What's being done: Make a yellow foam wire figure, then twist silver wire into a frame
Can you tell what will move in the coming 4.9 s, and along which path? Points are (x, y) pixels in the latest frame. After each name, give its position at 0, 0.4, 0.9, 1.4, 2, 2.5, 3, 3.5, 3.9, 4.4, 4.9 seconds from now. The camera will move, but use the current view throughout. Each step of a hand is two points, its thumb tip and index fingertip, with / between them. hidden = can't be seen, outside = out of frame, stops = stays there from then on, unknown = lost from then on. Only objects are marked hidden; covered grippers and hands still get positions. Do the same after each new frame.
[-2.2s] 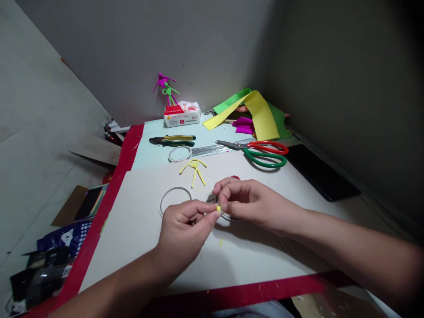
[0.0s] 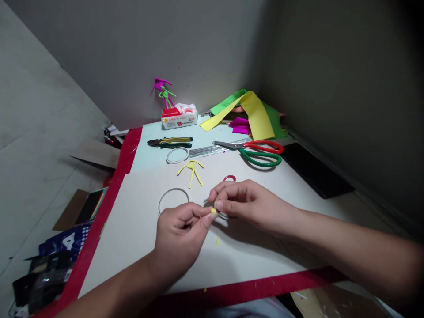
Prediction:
small yellow foam head piece: (213, 210) (214, 211) (213, 208) (208, 202) (209, 203) (209, 204) (207, 205) (209, 207) (212, 206) (213, 206) (208, 203)
white tape backing scrap: hidden hidden (216, 208) (211, 201) hidden hidden (205, 253) stops
left hand: (212, 215)/(212, 224) (213, 215)/(213, 223) (214, 212)/(213, 216) (212, 203)/(209, 207) (211, 204)/(209, 208) (210, 205)/(208, 209) (210, 204)/(205, 213) (210, 206)/(206, 217) (211, 210)/(213, 216) (215, 207)/(214, 212) (209, 203)/(210, 205)
right hand: (215, 205)/(220, 217) (217, 212)/(221, 218) (219, 206)/(222, 215) (223, 210)/(225, 217) (223, 205)/(214, 207) (223, 210)/(214, 212) (219, 208)/(212, 202) (212, 211)/(208, 205) (215, 209)/(213, 207) (220, 208)/(213, 206) (211, 208)/(207, 197)

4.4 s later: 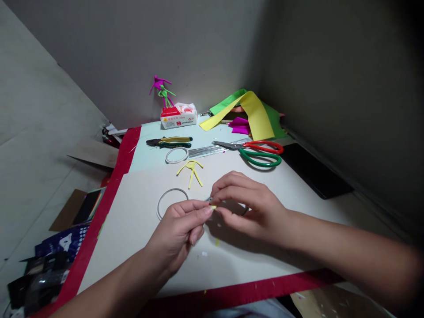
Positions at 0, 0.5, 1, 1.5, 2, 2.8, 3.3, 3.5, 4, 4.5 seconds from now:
small yellow foam head piece: (213, 208) (208, 204) (216, 209) (231, 181) (232, 178) (228, 187) (230, 191) (228, 198) (226, 201) (227, 203)
yellow foam wire figure: (192, 167) (192, 167) (192, 167) (192, 167) (195, 169) (219, 197) (215, 197) (217, 203) (219, 209) (221, 209)
left hand: (215, 208)/(214, 214) (209, 205)/(210, 207) (216, 211)/(212, 217) (195, 173)/(191, 177) (187, 173)/(182, 178) (219, 189)/(211, 213) (223, 203)/(234, 205) (225, 208)/(239, 209) (223, 214)/(232, 222) (225, 215)/(234, 214)
right hand: (220, 210)/(213, 208) (211, 210)/(207, 199) (218, 214)/(216, 210) (232, 185)/(233, 183) (234, 181)/(233, 179) (229, 193)/(228, 187) (231, 194)/(233, 190) (229, 201)/(230, 198) (229, 202)/(231, 204) (232, 204)/(230, 205)

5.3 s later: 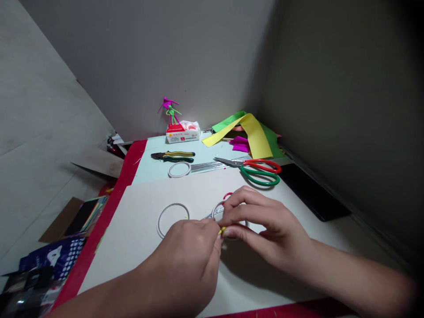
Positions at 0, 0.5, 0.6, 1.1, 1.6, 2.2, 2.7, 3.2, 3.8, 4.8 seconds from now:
small yellow foam head piece: (223, 230) (225, 214) (225, 212) (223, 208) (223, 210) (225, 210) (226, 213) (227, 214) (229, 214) (212, 181)
yellow foam wire figure: (220, 233) (220, 231) (220, 230) (221, 227) (218, 228) (220, 225) (216, 226) (223, 234) (227, 239) (212, 202)
left hand: (221, 236)/(221, 253) (229, 230)/(230, 251) (229, 226)/(233, 246) (229, 224)/(236, 243) (232, 224)/(231, 249) (227, 223)/(233, 243) (224, 227)/(229, 244) (234, 230)/(242, 248) (236, 235)/(253, 253) (222, 219)/(228, 223)
right hand: (227, 226)/(223, 228) (225, 214)/(228, 217) (225, 212)/(226, 216) (234, 205)/(223, 200) (232, 214)/(225, 209) (231, 216)/(224, 212) (228, 213)/(222, 215) (238, 212)/(222, 217) (233, 213)/(219, 208) (229, 194)/(225, 196)

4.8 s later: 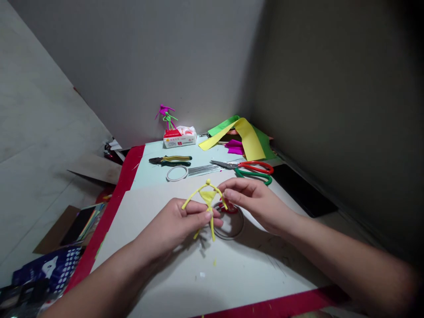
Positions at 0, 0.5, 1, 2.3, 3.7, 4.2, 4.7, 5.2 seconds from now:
small yellow foam head piece: (208, 181) (185, 170) (185, 175) (180, 176) (176, 182) (184, 185) (189, 187) (188, 182)
yellow foam wire figure: (209, 200) (190, 187) (187, 191) (173, 196) (173, 205) (178, 210) (181, 204) (177, 199)
left hand: (218, 214)/(224, 218) (201, 197)/(208, 195) (195, 203)/(200, 212) (185, 213)/(181, 231) (182, 207)/(187, 219) (192, 224)/(196, 231) (197, 212)/(199, 218) (189, 206)/(189, 215)
right hand: (223, 192)/(220, 195) (207, 223)/(207, 216) (202, 202)/(204, 203) (167, 207)/(180, 208) (199, 216)/(179, 213) (185, 227)/(197, 225) (194, 196)/(195, 186) (180, 194)/(190, 194)

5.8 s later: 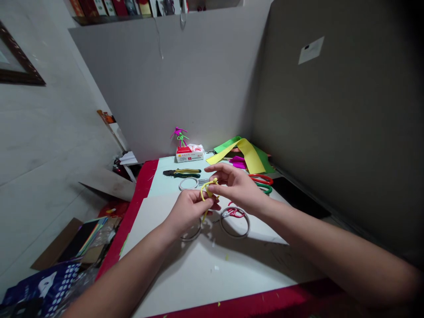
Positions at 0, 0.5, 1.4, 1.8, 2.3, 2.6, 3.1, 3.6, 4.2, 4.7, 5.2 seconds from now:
small yellow foam head piece: (216, 179) (220, 174) (223, 175) (222, 174) (220, 173) (214, 169) (204, 162) (189, 168) (206, 176) (221, 183) (223, 173)
yellow foam wire figure: (208, 191) (214, 190) (215, 192) (211, 193) (214, 191) (217, 196) (205, 177) (198, 179) (212, 189) (221, 196) (216, 183)
left hand: (222, 200)/(219, 203) (220, 199)/(219, 206) (219, 200)/(217, 210) (216, 197)/(214, 210) (214, 199)/(213, 213) (217, 203)/(218, 220) (213, 186)/(217, 191) (211, 186)/(214, 190) (225, 200)/(228, 205) (223, 209)/(227, 218) (221, 194)/(222, 200)
right hand: (209, 188)/(207, 172) (214, 179)/(218, 170) (211, 182)/(211, 174) (209, 191)/(214, 189) (217, 183)/(214, 188) (218, 186)/(216, 191) (207, 198)/(216, 191) (207, 192)/(208, 197) (227, 199)/(227, 202) (225, 207)/(224, 205) (214, 191)/(223, 189)

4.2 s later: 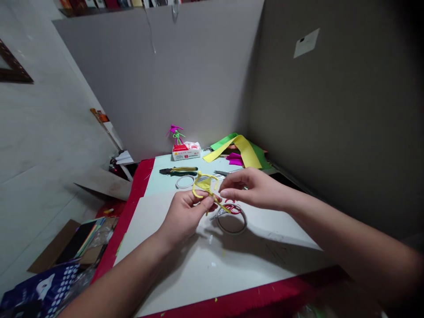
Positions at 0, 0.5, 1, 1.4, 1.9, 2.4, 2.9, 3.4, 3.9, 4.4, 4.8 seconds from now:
small yellow foam head piece: (199, 174) (215, 180) (217, 170) (216, 169) (208, 167) (198, 159) (188, 157) (185, 156) (177, 158) (169, 156) (177, 154)
yellow foam wire figure: (206, 187) (215, 194) (210, 181) (209, 179) (200, 175) (195, 170) (187, 169) (187, 169) (180, 170) (174, 167) (180, 167)
left hand: (219, 198)/(222, 203) (217, 207)/(222, 216) (215, 192)/(217, 198) (214, 190)/(216, 196) (200, 185)/(205, 194) (198, 180)/(204, 187) (196, 178)/(201, 181) (197, 178)/(202, 178) (189, 173)/(192, 182) (182, 175)/(183, 181) (191, 178)/(192, 184)
right hand: (221, 197)/(222, 200) (219, 205)/(218, 203) (207, 189)/(217, 187) (206, 185)/(216, 184) (196, 178)/(206, 179) (201, 176)/(203, 177) (195, 189)/(202, 188) (199, 183)/(203, 186) (187, 191)/(190, 193) (177, 191)/(180, 193) (183, 189)/(191, 193)

